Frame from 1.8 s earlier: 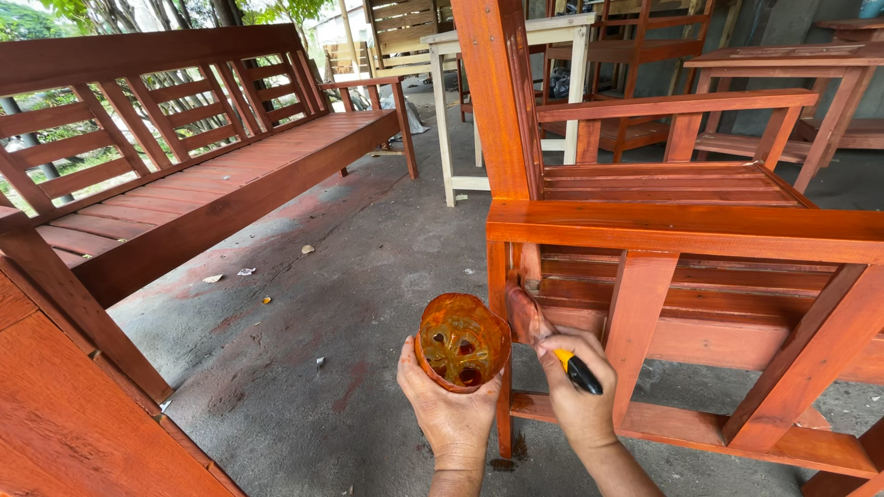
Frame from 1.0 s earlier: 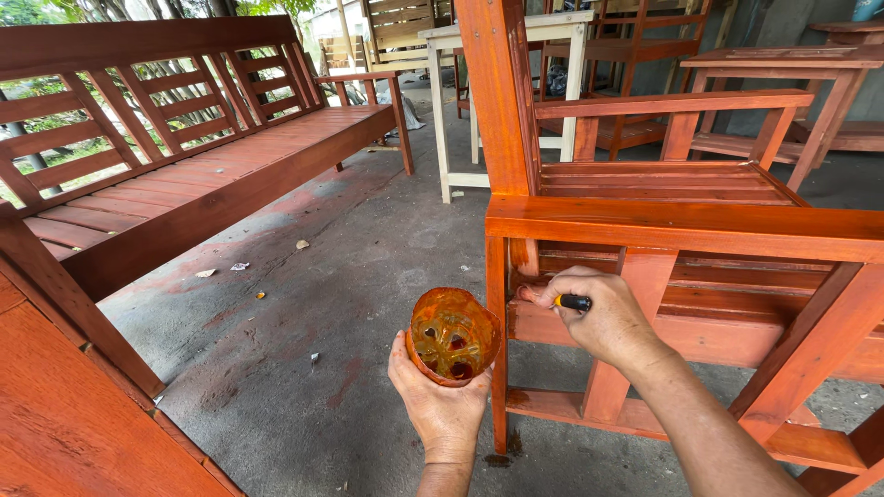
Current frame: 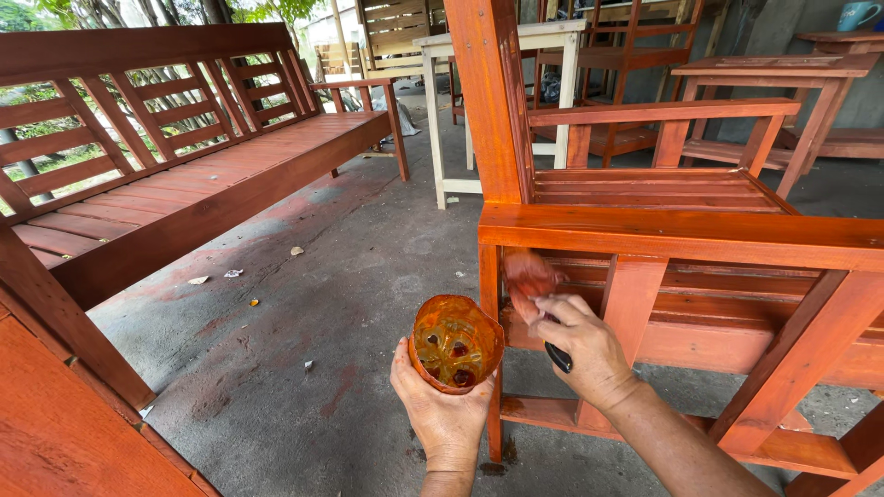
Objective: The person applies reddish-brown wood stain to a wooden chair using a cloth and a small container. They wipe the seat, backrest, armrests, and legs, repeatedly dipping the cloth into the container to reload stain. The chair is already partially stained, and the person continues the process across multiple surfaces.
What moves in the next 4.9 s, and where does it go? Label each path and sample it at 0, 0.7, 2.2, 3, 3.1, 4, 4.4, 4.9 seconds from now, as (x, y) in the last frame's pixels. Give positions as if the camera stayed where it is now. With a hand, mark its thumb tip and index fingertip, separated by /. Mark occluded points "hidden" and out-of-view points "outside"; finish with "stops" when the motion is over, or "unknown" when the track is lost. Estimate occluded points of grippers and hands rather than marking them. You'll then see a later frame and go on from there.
cut plastic bottle cup of stain: (456, 344) (462, 345) (444, 346) (454, 344) (452, 344) (468, 384) (480, 401) (482, 388)
cloth-wrapped brush with yellow and black handle: (539, 315) (554, 302) (532, 300) (536, 304) (537, 300) (568, 310) (535, 427) (518, 421)
left hand: (495, 364)/(399, 339) (502, 369)/(402, 335) (482, 370)/(389, 343) (493, 365)/(398, 338) (492, 367)/(395, 340) (498, 408)/(414, 351) (519, 431)/(435, 363) (516, 418)/(437, 363)
right hand: (553, 345)/(536, 332) (552, 309)/(552, 304) (542, 302)/(533, 304) (525, 301)/(532, 301) (527, 303)/(533, 302) (571, 325)/(563, 314) (555, 452)/(539, 438) (533, 442)/(519, 436)

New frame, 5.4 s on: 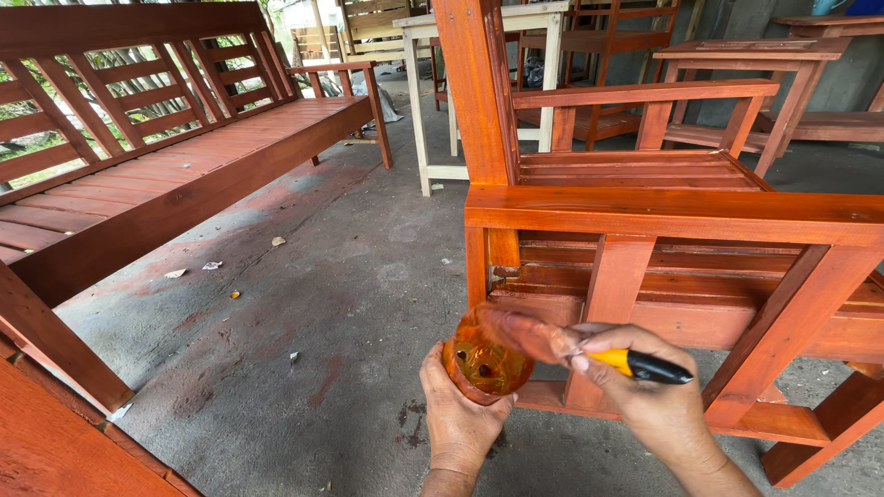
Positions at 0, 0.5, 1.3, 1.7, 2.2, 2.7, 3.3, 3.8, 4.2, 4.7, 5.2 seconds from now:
cut plastic bottle cup of stain: (488, 356) (475, 355) (469, 348) (457, 346) (461, 345) (458, 347) (448, 351) (450, 345) (455, 346) (451, 352) (437, 354)
cloth-wrapped brush with yellow and black handle: (577, 349) (529, 305) (532, 286) (514, 289) (548, 274) (548, 263) (544, 268) (526, 325) (593, 302) (527, 318) (535, 364)
left hand: (515, 395)/(437, 339) (505, 392)/(425, 339) (502, 383)/(418, 332) (489, 381)/(406, 330) (493, 382)/(410, 329) (491, 381)/(408, 329) (484, 384)/(400, 336) (486, 380)/(400, 330) (490, 381)/(409, 330) (485, 385)/(401, 338) (473, 388)/(390, 341)
right hand: (580, 363)/(582, 348) (538, 319)/(528, 305) (525, 293)/(527, 285) (519, 293)/(510, 295) (544, 286)/(538, 284) (537, 255)/(545, 254) (536, 262)/(543, 263) (515, 329)/(522, 327) (582, 308)/(592, 303) (514, 318)/(522, 319) (522, 366)/(530, 365)

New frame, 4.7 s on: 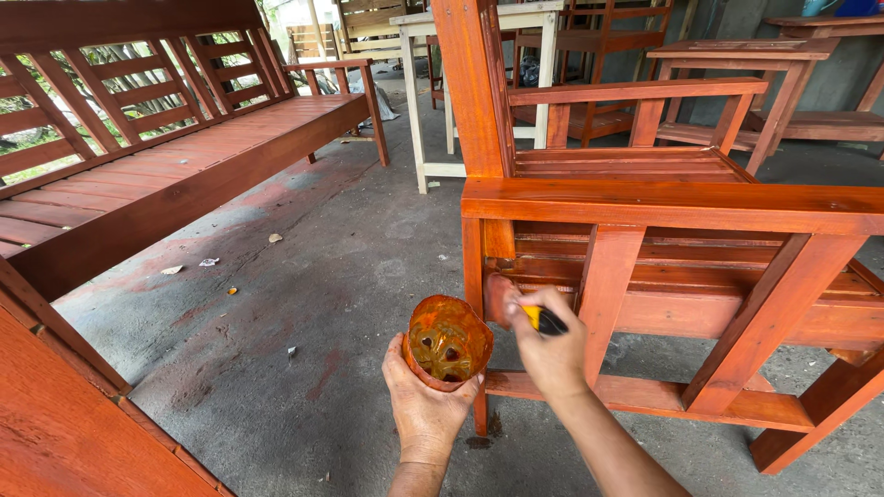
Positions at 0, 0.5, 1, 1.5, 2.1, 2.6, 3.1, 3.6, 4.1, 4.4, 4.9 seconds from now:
cut plastic bottle cup of stain: (447, 342) (434, 345) (446, 344) (444, 340) (453, 346) (446, 342) (435, 340) (424, 347) (440, 344) (429, 345) (418, 351)
cloth-wrapped brush with yellow and black handle: (522, 309) (529, 354) (528, 360) (535, 325) (506, 352) (532, 358) (542, 311) (541, 344) (539, 305) (534, 311) (542, 363)
left hand: (481, 375)/(398, 330) (469, 378)/(387, 332) (480, 378)/(398, 331) (479, 372)/(397, 328) (485, 378)/(404, 334) (482, 373)/(400, 330) (471, 370)/(391, 331) (463, 377)/(382, 341) (478, 373)/(397, 337) (466, 372)/(387, 341) (459, 380)/(375, 345)
right hand: (509, 309)/(517, 310) (517, 357)/(525, 355) (516, 366)/(517, 364) (523, 327)/(528, 326) (509, 360)/(511, 355) (541, 387)/(528, 380) (545, 350)/(534, 333) (550, 377)/(535, 370) (537, 344)/(528, 327) (533, 339)/(529, 328) (550, 388)/(539, 365)

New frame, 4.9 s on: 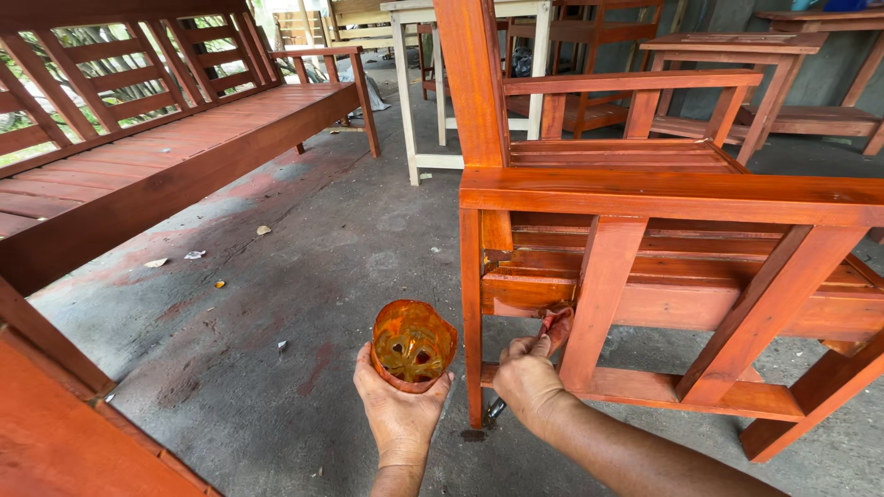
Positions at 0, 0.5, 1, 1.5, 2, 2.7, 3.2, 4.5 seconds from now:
cut plastic bottle cup of stain: (412, 345) (412, 343) (411, 345) (412, 345) (409, 341) (422, 336) (428, 332) (420, 341)
cloth-wrapped brush with yellow and black handle: (536, 356) (489, 347) (493, 344) (527, 326) (530, 305) (535, 285) (551, 260) (548, 325)
left hand: (453, 374)/(368, 339) (453, 372)/(368, 343) (452, 372)/(364, 343) (453, 374)/(366, 340) (450, 370)/(361, 336) (461, 364)/(374, 336) (471, 359)/(381, 327) (462, 367)/(372, 338)
right hand: (545, 380)/(534, 358) (506, 381)/(503, 379) (513, 377)/(505, 375) (525, 352)/(517, 351) (524, 336)/(523, 323) (529, 315)/(527, 299) (562, 298)/(550, 264) (552, 366)/(548, 338)

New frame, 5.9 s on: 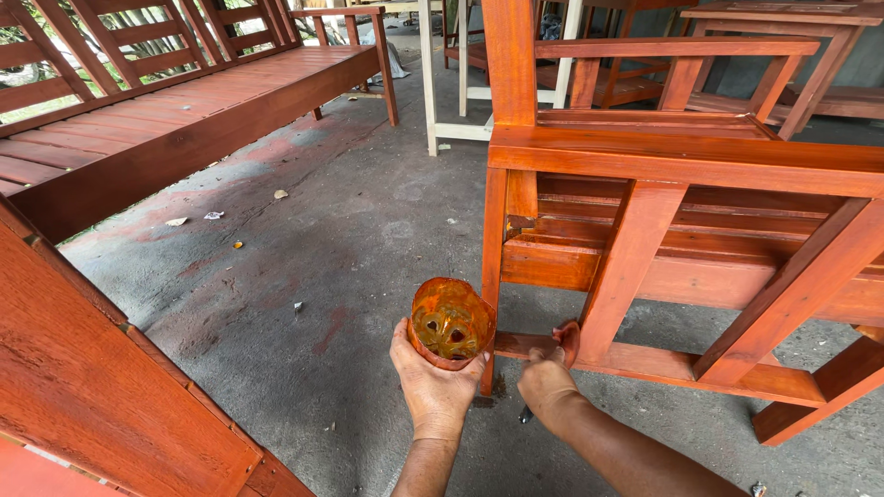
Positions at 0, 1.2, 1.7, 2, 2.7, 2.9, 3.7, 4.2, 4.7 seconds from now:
cut plastic bottle cup of stain: (450, 323) (447, 334) (441, 331) (453, 330) (470, 329) (483, 324) (480, 316) (490, 331) (464, 333)
cloth-wrapped brush with yellow and black handle: (554, 364) (532, 338) (532, 325) (529, 342) (519, 349) (529, 353) (526, 352) (544, 360) (547, 341)
left hand: (488, 351)/(402, 316) (481, 362)/(404, 325) (474, 359)/(398, 324) (485, 355)/(408, 324) (502, 355)/(423, 322) (516, 349)/(437, 320) (515, 340)/(433, 320) (527, 356)/(444, 324) (497, 360)/(420, 323)
right hand: (554, 400)/(545, 380) (517, 323)/(521, 321) (524, 309)/(527, 307) (517, 328)/(517, 328) (523, 346)/(522, 335) (522, 348)/(527, 337) (510, 343)/(518, 337) (534, 387)/(531, 355) (535, 353)/(531, 333)

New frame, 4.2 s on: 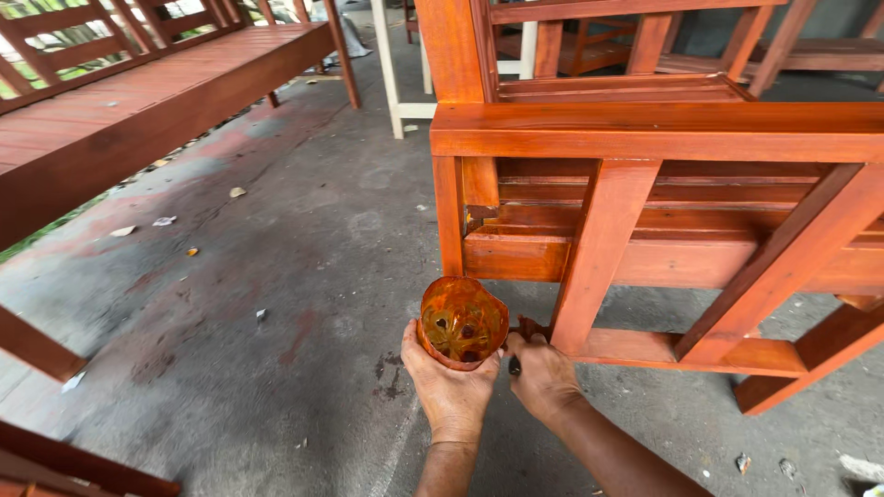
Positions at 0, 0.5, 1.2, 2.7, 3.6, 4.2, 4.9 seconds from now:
cut plastic bottle cup of stain: (461, 323) (434, 328) (432, 340) (437, 327) (418, 341) (404, 349) (410, 347)
cloth-wrapped brush with yellow and black handle: (522, 345) (524, 325) (528, 340) (567, 384) (521, 395) (500, 400) (519, 402)
left hand: (502, 347)/(411, 320) (471, 353)/(385, 321) (470, 367)/(383, 334) (476, 355)/(388, 325) (457, 363)/(370, 339) (440, 372)/(356, 345) (445, 370)/(363, 343)
right hand: (514, 375)/(509, 342) (513, 339)/(507, 318) (523, 349)/(519, 341) (560, 383)/(559, 376) (516, 381)/(522, 380) (489, 390)/(492, 386) (524, 387)/(526, 384)

